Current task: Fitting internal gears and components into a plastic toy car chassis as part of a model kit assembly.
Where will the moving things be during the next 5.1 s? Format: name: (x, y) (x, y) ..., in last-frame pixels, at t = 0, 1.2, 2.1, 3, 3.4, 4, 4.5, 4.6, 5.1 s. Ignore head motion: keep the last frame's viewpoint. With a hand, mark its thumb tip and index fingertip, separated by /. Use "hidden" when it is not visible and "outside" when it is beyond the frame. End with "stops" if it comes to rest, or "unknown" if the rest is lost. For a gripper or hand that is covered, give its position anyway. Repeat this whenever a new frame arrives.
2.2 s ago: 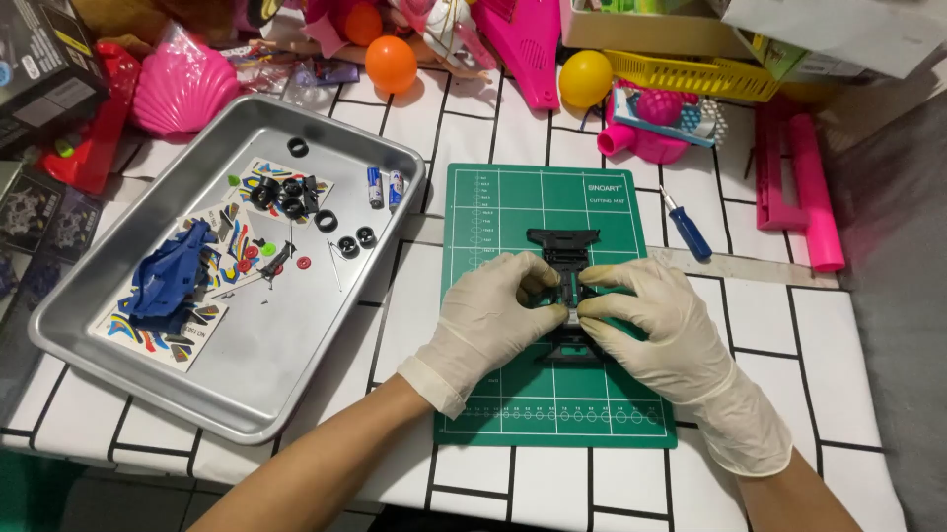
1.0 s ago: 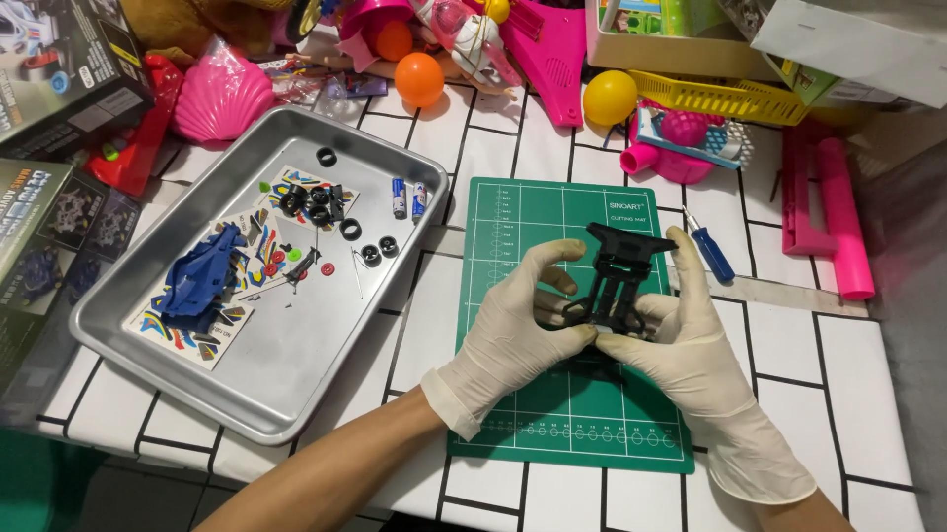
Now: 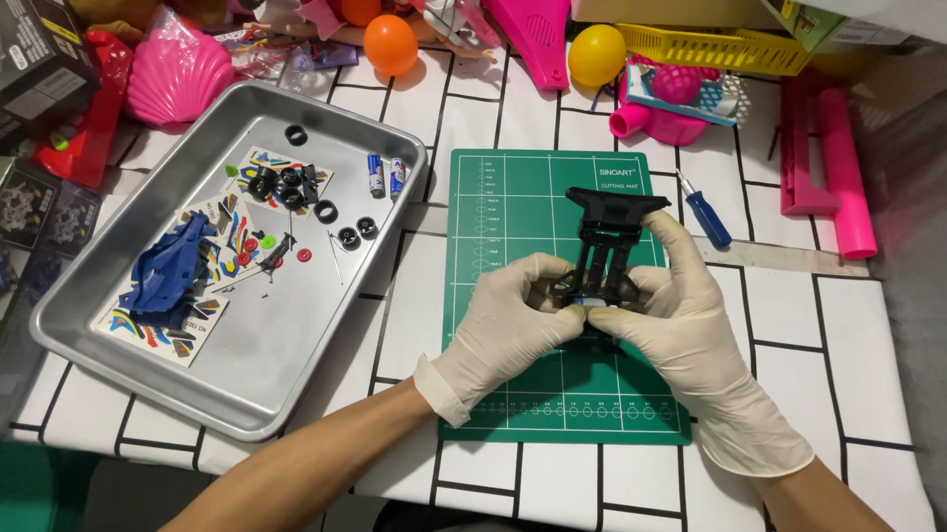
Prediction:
black toy car chassis: (604, 269) (597, 272) (586, 287) (586, 287) (586, 287) (590, 283) (592, 281) (593, 282) (596, 290)
small thin metal pin: hidden hidden hidden (482, 250) (626, 259) (627, 241) hidden hidden hidden
left hand: (581, 314)/(583, 285) (575, 308)/(571, 268) (263, 237)/(256, 210) (479, 259)/(481, 219) (632, 266)/(623, 232) (583, 255)/(573, 188) (599, 306)/(579, 197) (604, 311)/(579, 201) (610, 316)/(581, 200)
right hand: (594, 313)/(641, 211) (617, 299)/(627, 234) (639, 274)/(638, 243) (645, 274)/(648, 245) (619, 282)/(634, 239) (628, 251)/(641, 200) (615, 247)/(595, 195) (612, 248)/(592, 197) (623, 250)/(593, 203)

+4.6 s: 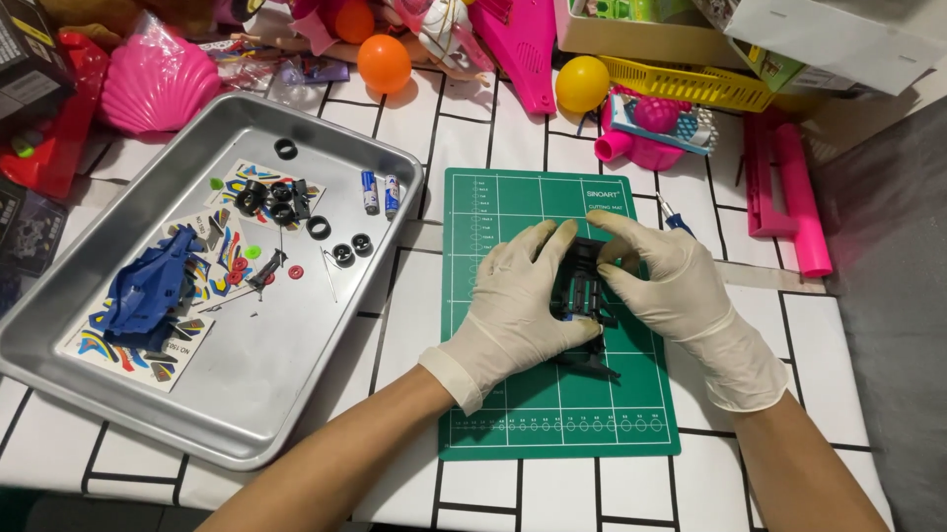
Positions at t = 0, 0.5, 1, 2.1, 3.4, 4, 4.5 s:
black toy car chassis: (582, 299) (585, 306) (583, 304) (584, 306) (588, 311) (592, 313) (597, 319)
left hand: (597, 327)/(572, 221) (603, 332)/(574, 221) (601, 332)/(566, 220) (600, 340)/(568, 208) (601, 339)/(568, 214) (602, 337)/(570, 209) (615, 290)/(603, 192)
right hand: (602, 267)/(585, 218) (611, 268)/(585, 224) (606, 260)/(574, 219) (616, 261)/(579, 206) (599, 264)/(579, 210) (647, 257)/(637, 221) (642, 258)/(637, 238)

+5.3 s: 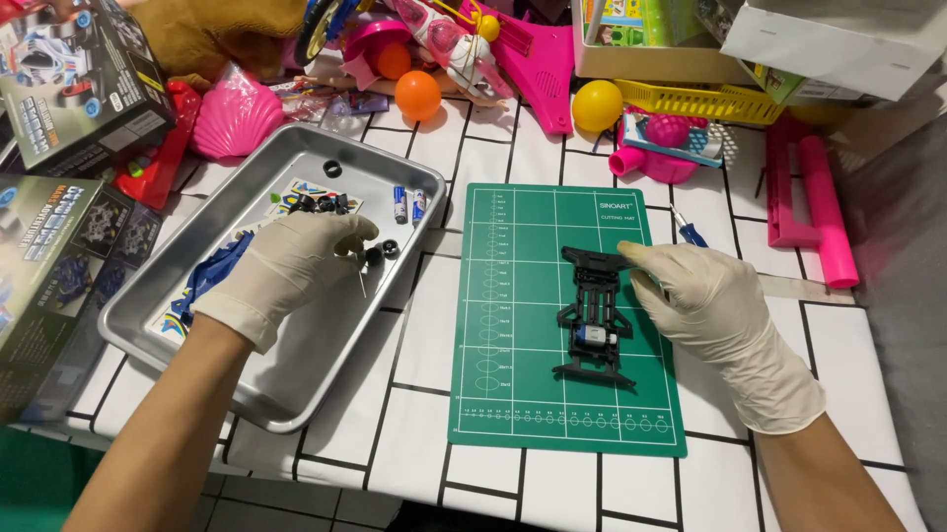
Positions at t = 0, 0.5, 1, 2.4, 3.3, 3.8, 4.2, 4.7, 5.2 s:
thin metal shaft: hidden hidden (521, 293) (599, 284) (593, 289) hidden hidden hidden hidden
left hand: (344, 269)/(372, 236) (360, 260)/(378, 228) (511, 298)/(542, 266) (577, 298)/(578, 246) (581, 297)/(584, 272) (581, 299)/(588, 271) (580, 299)/(589, 272) (577, 289)/(588, 258) (541, 273)/(556, 298)
right hand: (640, 265)/(624, 247) (643, 267)/(636, 256) (631, 266)/(627, 260) (601, 281)/(607, 270) (600, 289)/(599, 271) (600, 282)/(600, 263) (597, 283)/(598, 263) (605, 272)/(606, 255) (631, 257)/(625, 249)

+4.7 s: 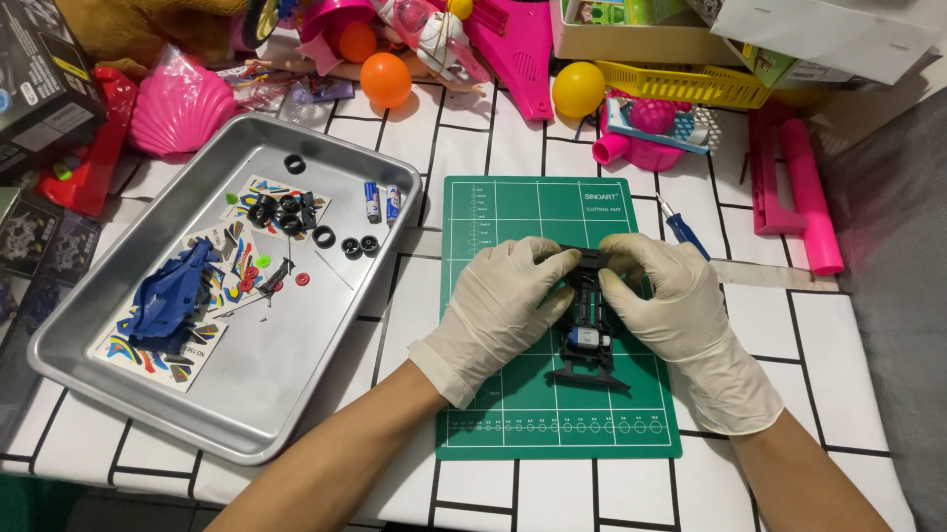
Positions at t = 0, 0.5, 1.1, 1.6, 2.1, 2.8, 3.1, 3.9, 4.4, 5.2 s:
small black plastic gear cover: (308, 210) (308, 210) (308, 210) (308, 210) (308, 210) (317, 204) (539, 226) (591, 264) (599, 257) (604, 277)
left hand: (566, 288)/(577, 255) (529, 274)/(546, 301) (500, 268)/(518, 281) (368, 202)/(385, 227) (260, 225)/(269, 193) (320, 186)/(320, 179) (538, 218)/(548, 205) (597, 257)/(591, 261) (588, 259)/(585, 232) (589, 272)/(599, 262)
right hand: (595, 269)/(595, 252) (622, 253)/(616, 245) (643, 248)/(634, 235) (642, 247)/(636, 242) (648, 247)/(639, 239) (650, 247)/(642, 238) (651, 238)/(644, 232) (605, 264)/(615, 264) (612, 267)/(610, 257) (606, 297)/(610, 266)

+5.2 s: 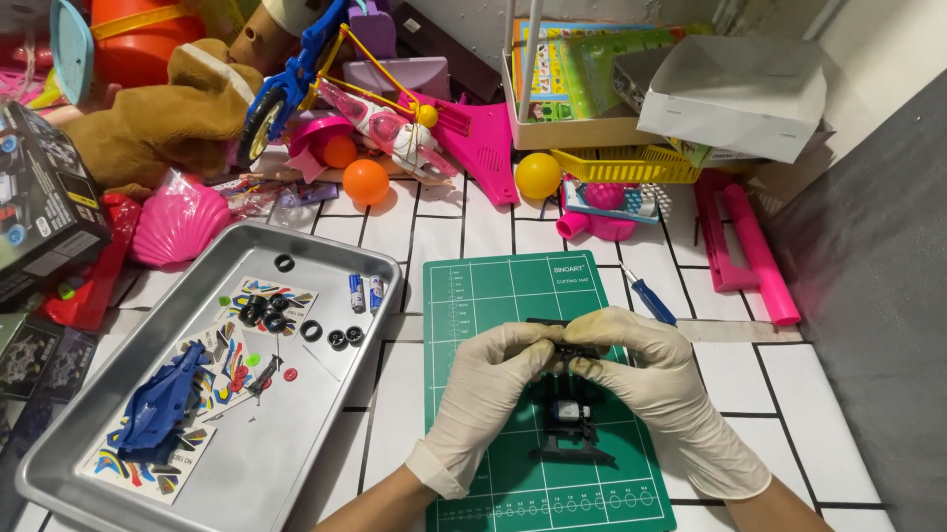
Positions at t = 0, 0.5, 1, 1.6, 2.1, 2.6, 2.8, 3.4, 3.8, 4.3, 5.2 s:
left hand: (552, 345)/(562, 334) (555, 362)/(561, 321) (555, 352)/(554, 324) (540, 363)/(548, 319) (548, 373)/(552, 328) stops
right hand: (569, 368)/(569, 339) (570, 366)/(569, 334) (571, 365)/(567, 333) (588, 345)/(577, 341) (578, 346)/(572, 342) (579, 347)/(572, 342) (579, 346)/(573, 342) (580, 351)/(570, 346) (582, 344)/(568, 344) (583, 343)/(575, 339) (589, 336)/(579, 323)

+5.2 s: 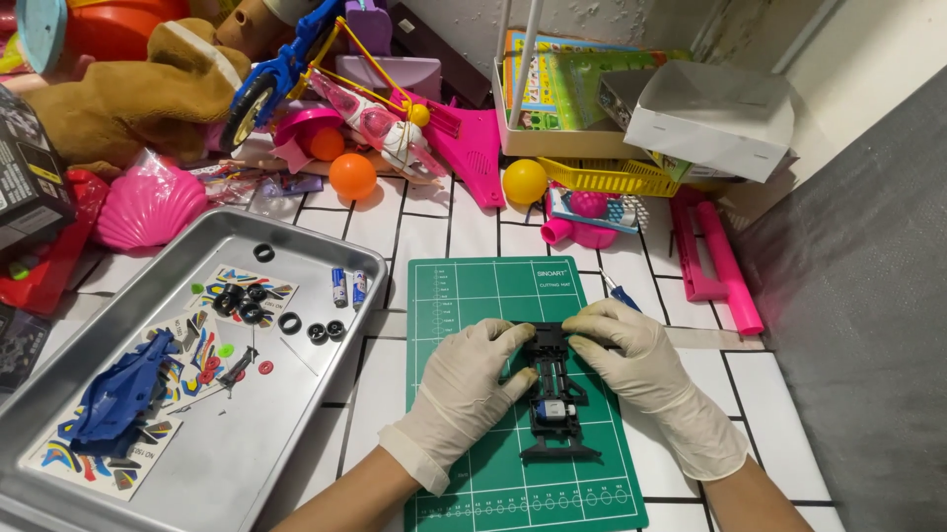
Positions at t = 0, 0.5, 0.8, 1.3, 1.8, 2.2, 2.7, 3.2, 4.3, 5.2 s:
left hand: (533, 373)/(530, 331) (535, 372)/(528, 333) (532, 371)/(529, 331) (523, 361)/(530, 333) (520, 362)/(527, 329) (509, 340)/(511, 333) (293, 347)/(305, 347) (296, 362)/(307, 354) (556, 355)/(552, 338) (306, 335)/(313, 318)
right hand: (571, 339)/(561, 327) (563, 350)/(557, 339) (563, 349)/(558, 339) (561, 347)/(554, 336) (562, 344)/(556, 329) (563, 343)/(558, 327) (565, 342)/(560, 325) (567, 341)/(562, 327) (541, 364)/(548, 345) (577, 331)/(566, 327)

